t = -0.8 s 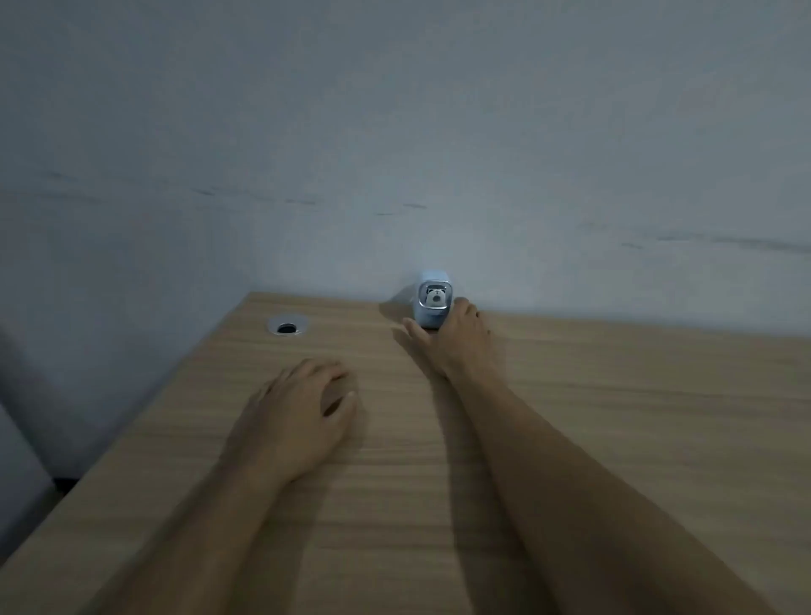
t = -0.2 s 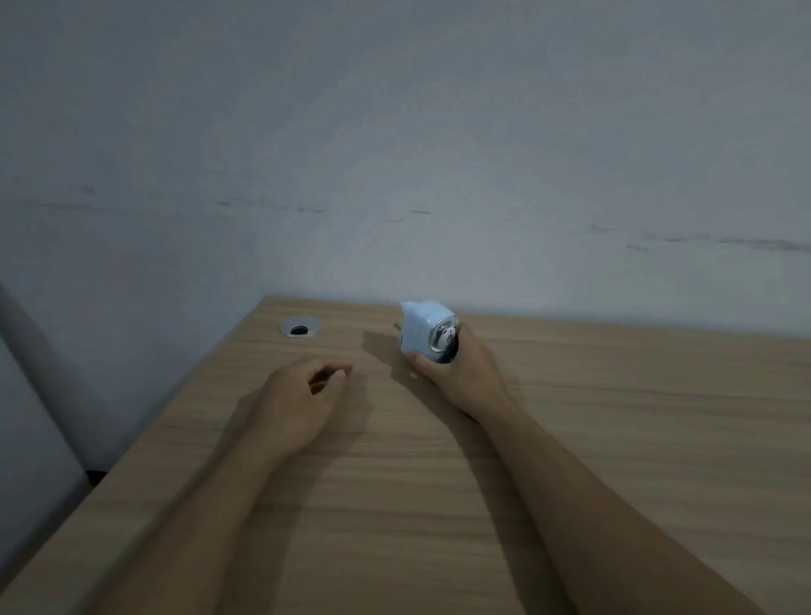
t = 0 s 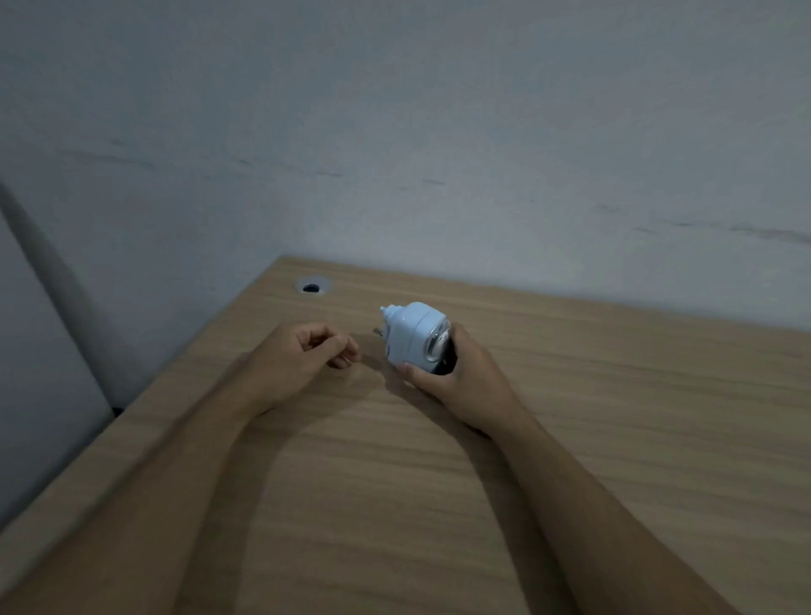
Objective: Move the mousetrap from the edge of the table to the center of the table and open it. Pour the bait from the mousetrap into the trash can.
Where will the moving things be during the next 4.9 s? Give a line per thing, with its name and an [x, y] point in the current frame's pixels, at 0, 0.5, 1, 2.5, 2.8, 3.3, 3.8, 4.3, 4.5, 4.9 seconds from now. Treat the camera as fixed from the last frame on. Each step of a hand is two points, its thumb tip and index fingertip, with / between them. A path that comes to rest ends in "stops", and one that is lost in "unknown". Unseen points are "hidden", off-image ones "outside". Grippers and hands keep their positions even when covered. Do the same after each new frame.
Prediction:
light blue mousetrap body (pencil sharpener shape): [417, 337] [408, 398] [399, 411] [411, 423] stops
left hand: [339, 339]/[352, 353] [350, 412]/[372, 388] [363, 450]/[377, 407] outside/[45, 567] outside outside outside outside outside outside
right hand: [403, 370]/[422, 331] [401, 443]/[407, 370] [403, 457]/[404, 382] outside/[164, 522] outside outside outside outside outside outside

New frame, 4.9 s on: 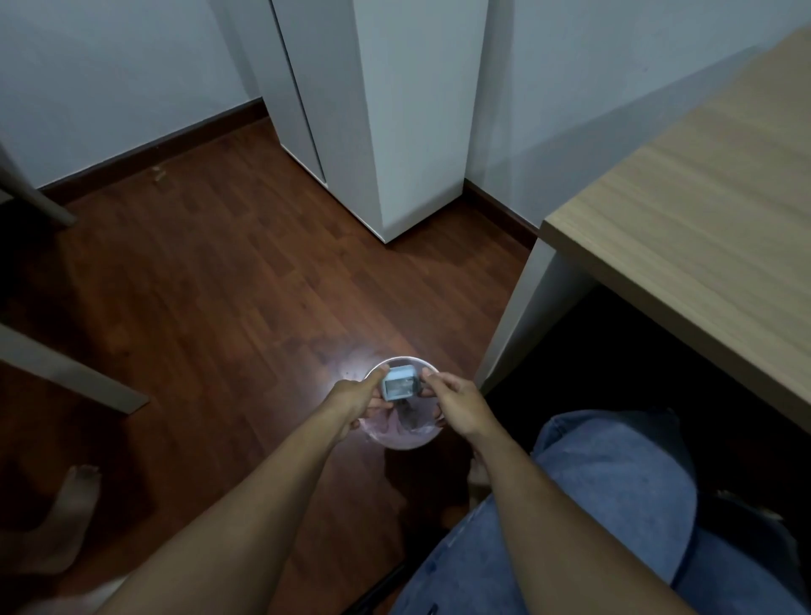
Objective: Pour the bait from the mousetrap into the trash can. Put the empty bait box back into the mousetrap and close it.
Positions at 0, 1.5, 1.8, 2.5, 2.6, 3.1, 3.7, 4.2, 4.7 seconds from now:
small translucent blue bait box: [400, 382] [496, 186] [712, 195] outside outside hidden hidden hidden hidden
left hand: [384, 366]/[386, 395] [472, 213]/[476, 153] [658, 221]/[679, 173] outside outside outside outside outside outside
right hand: [427, 371]/[420, 381] [516, 214]/[550, 132] outside outside outside outside outside outside outside

